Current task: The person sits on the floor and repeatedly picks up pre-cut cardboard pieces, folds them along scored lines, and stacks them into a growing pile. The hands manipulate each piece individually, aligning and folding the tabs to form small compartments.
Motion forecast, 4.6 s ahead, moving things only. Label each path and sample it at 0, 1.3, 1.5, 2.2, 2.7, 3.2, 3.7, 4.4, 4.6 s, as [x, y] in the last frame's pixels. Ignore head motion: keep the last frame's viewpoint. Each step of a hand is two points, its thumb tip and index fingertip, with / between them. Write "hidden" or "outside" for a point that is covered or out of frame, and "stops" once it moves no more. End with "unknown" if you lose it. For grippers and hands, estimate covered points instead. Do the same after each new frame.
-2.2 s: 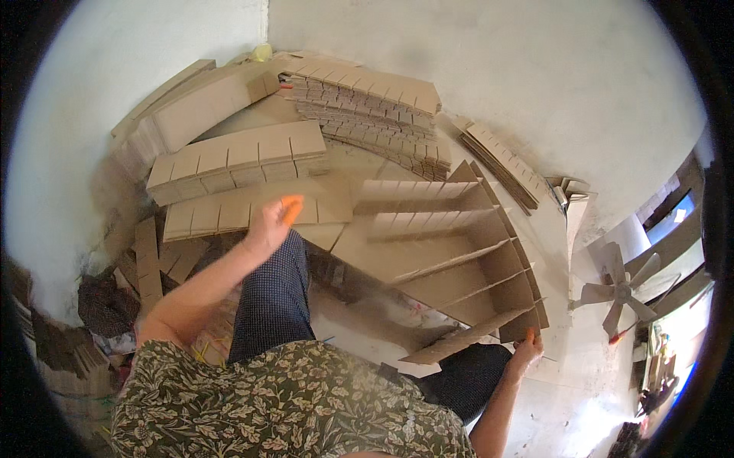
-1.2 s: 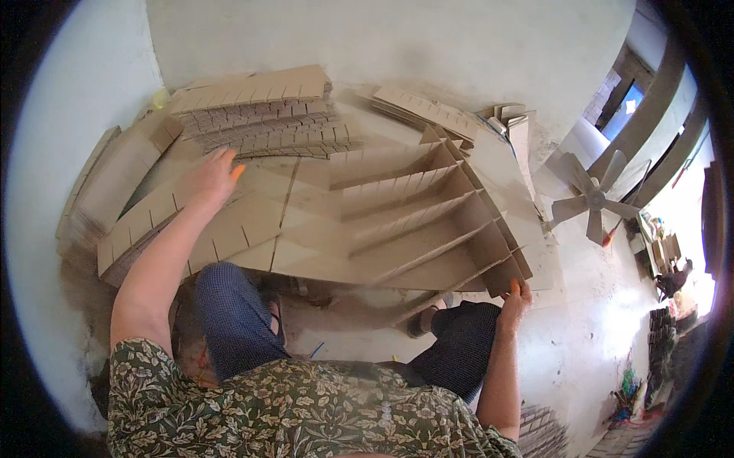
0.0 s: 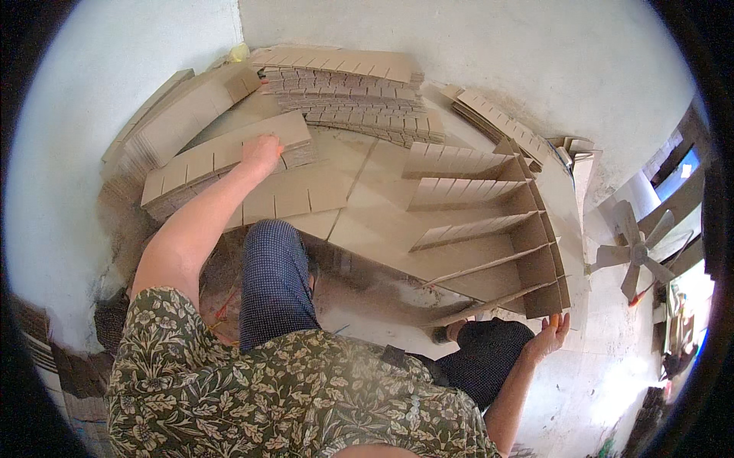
cardboard divider grid: [495, 229] [524, 239] [524, 239] [492, 234] [484, 230] [481, 237] [486, 236] [480, 237] [481, 241]
slotted cardboard strip: [224, 149] [358, 205] [428, 202] [568, 231] [559, 228] [544, 235] [541, 231] [525, 239] [519, 234]
left hand: [280, 154]/[274, 137] [385, 312]/[401, 304] [389, 299]/[406, 292] [370, 299]/[382, 293] [369, 303]/[377, 297] [372, 305]/[379, 300] [378, 292]/[386, 283] [403, 280]/[403, 270] [403, 293]/[403, 281]
right hand: [558, 316]/[566, 312] [452, 274]/[437, 263] [499, 298]/[499, 287] [569, 311]/[571, 304] [562, 301]/[563, 297] [555, 299]/[555, 297] [549, 300]/[548, 303] [536, 309]/[537, 315] [529, 313]/[534, 314]

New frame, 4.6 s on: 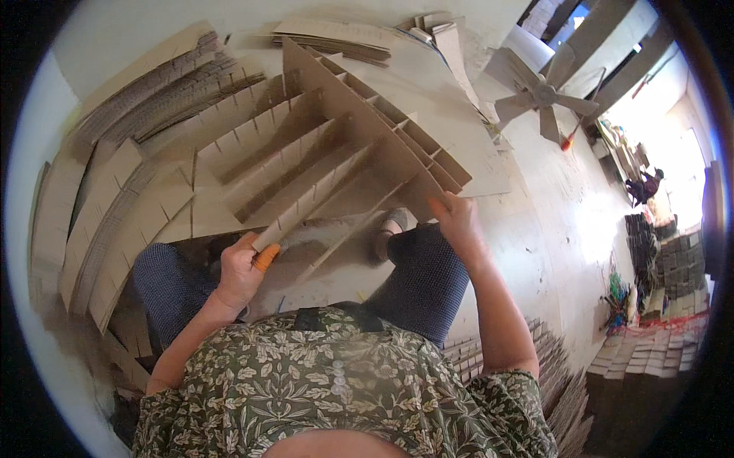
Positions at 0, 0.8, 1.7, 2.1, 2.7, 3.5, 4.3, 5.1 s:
cardboard divider grid: [315, 155] [301, 153] [308, 145] [305, 132] [317, 149] [312, 153] [329, 145] [347, 132]
slotted cardboard strip: [367, 126] [345, 118] [339, 125] [337, 122] hidden hidden hidden hidden
slotted cardboard strip: [140, 229] [140, 229] [129, 245] [166, 211] [382, 78] [358, 122] [359, 132] [355, 132]
slotted cardboard strip: hidden hidden hidden [135, 232] [135, 232] [135, 232] [135, 232] [127, 250]
left hand: [276, 247]/[272, 236] [237, 234]/[243, 228] [153, 204]/[149, 202] [183, 244]/[181, 224] [251, 269]/[251, 255] [267, 282]/[268, 276] [263, 280]/[266, 270] [170, 217]/[163, 207]
right hand: [433, 201]/[441, 198] [378, 133]/[358, 115] [367, 152]/[365, 133] [286, 174]/[263, 192] [490, 173]/[485, 165] [439, 186]/[439, 179] [420, 202]/[422, 198] [432, 189]/[435, 184]

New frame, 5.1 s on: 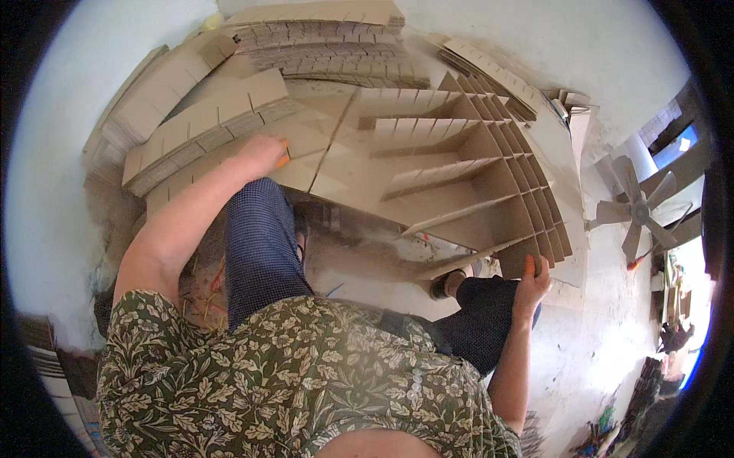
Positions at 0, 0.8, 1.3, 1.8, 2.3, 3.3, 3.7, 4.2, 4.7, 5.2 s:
cardboard divider grid: [482, 172] [477, 168] [487, 169] [487, 169] [487, 169] [442, 177] [444, 169] [460, 171] stops
slotted cardboard strip: [224, 166] [230, 174] [230, 166] [240, 145] [329, 174] [522, 171] [499, 180] [494, 170] [501, 165] [502, 177]
slotted cardboard strip: hidden hidden hidden hidden [259, 172] [259, 172] [259, 172] [254, 177] [256, 174] [273, 176]
left hand: [283, 161]/[279, 148] [286, 172]/[284, 152] [281, 160]/[266, 159] [272, 140]/[272, 140] [303, 195]/[315, 174] [342, 264]/[345, 255] [346, 265]/[350, 258] [315, 199]/[319, 170] [313, 183]/[314, 151] [423, 270]/[434, 241]
right hand: [530, 257]/[533, 254] [536, 260]/[544, 248] [518, 266]/[520, 258] [496, 255]/[488, 245] [464, 231]/[431, 226] [543, 274]/[544, 267] [530, 266]/[531, 262] [530, 268]/[531, 267] [532, 262]/[533, 263] [530, 262]/[530, 261]

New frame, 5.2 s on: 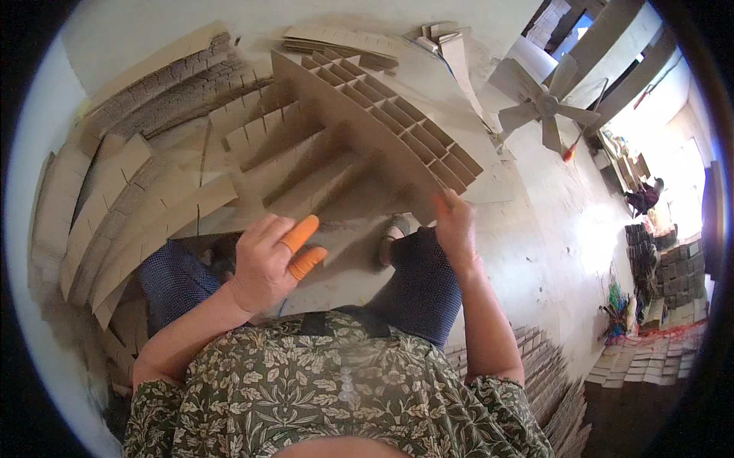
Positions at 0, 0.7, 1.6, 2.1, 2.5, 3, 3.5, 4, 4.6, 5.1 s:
cardboard divider grid: [338, 143] [349, 143] [343, 135] [336, 148] [340, 149] [348, 136] [354, 138] [351, 139] [356, 133] [350, 133]
slotted cardboard strip: [365, 132] [373, 152] [338, 143] hidden hidden hidden hidden hidden hidden hidden
slotted cardboard strip: [155, 231] [155, 231] [259, 220] [407, 133] [396, 137] [362, 130] [349, 137] [351, 151] [347, 144] [334, 149]
left hand: [316, 254]/[308, 223] [309, 249]/[303, 226] [256, 269]/[269, 244] [276, 273]/[279, 258] [287, 285]/[288, 274] [304, 295]/[308, 284] [303, 293]/[307, 282] [288, 282]/[290, 270] [170, 226]/[164, 212] [130, 251]/[127, 239]
right hand: [433, 198]/[434, 197] [431, 212]/[432, 214] [375, 225]/[369, 219] [467, 220]/[465, 214] [455, 214]/[455, 210] [439, 205]/[439, 196] [427, 204]/[426, 199] [415, 200]/[419, 208] [423, 202]/[425, 195] [441, 216]/[456, 198]

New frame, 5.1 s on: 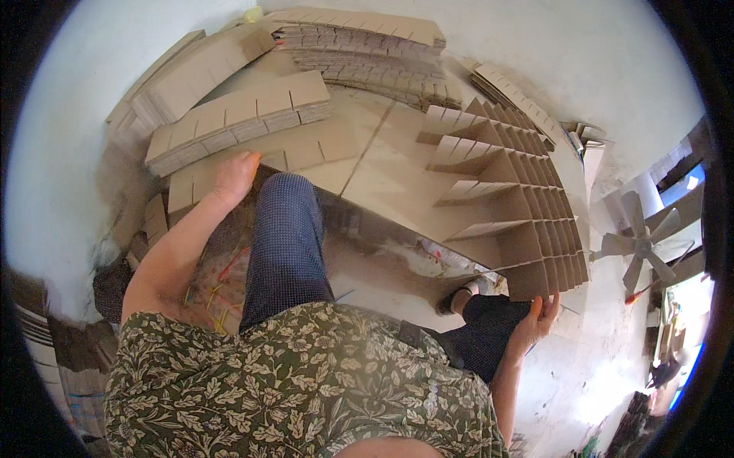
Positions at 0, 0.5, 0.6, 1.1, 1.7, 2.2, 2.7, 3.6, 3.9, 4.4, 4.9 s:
slotted cardboard strip: [258, 158] [359, 167] [391, 193] [461, 213] [525, 197] [524, 192] [520, 191] [519, 187] [518, 192] [518, 199] [526, 199]
left hand: [253, 166]/[257, 154] [313, 175]/[323, 159] [343, 193]/[359, 178] [399, 211]/[420, 198] [393, 252]/[404, 242] [398, 266]/[406, 258] [398, 267]/[405, 259] [397, 267]/[405, 258] [395, 268]/[403, 261] [458, 280]/[461, 267] [456, 267]/[450, 261]
right hand: [540, 300]/[556, 291] [536, 288]/[521, 276] [526, 274]/[503, 265] [533, 297]/[527, 286] [538, 295]/[537, 290] [534, 290]/[535, 284] [530, 284]/[528, 282] [533, 288]/[545, 274] [535, 291]/[549, 266] [528, 296]/[546, 270] [537, 267]/[560, 241]

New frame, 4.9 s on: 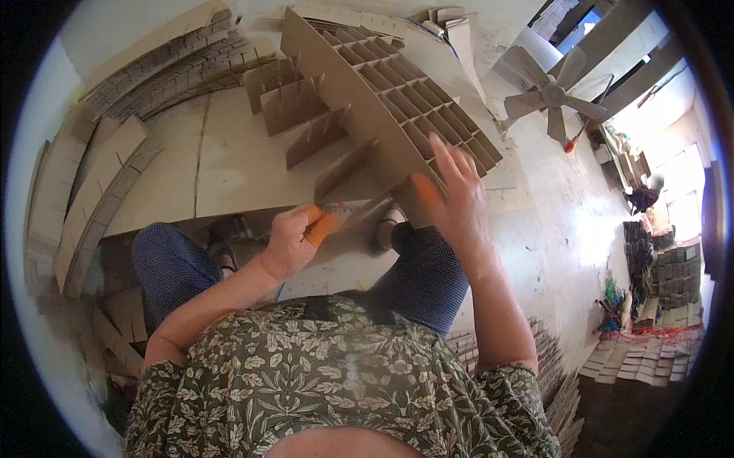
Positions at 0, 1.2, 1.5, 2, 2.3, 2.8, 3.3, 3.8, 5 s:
cardboard divider grid: [373, 120] [358, 107] [370, 108] [379, 103] [376, 109] stops
slotted cardboard strip: [365, 114] [340, 103] [346, 96] [338, 98] [346, 97] [346, 97] [344, 99] [337, 100] [355, 114]
left hand: [333, 223]/[325, 221] [315, 218]/[315, 208] [306, 215]/[305, 206] [297, 221]/[300, 217] [310, 227]/[310, 222] [306, 218]/[307, 211] [269, 110]/[261, 93] [301, 103]/[303, 99] [170, 146]/[152, 130]
right hand: [421, 177]/[432, 137] [399, 137]/[385, 115] [398, 140]/[387, 121] [370, 144]/[366, 116] [384, 151]/[379, 119] [389, 152]/[381, 118] [394, 158]/[385, 124] [398, 159]/[384, 125] [398, 149]/[381, 127]

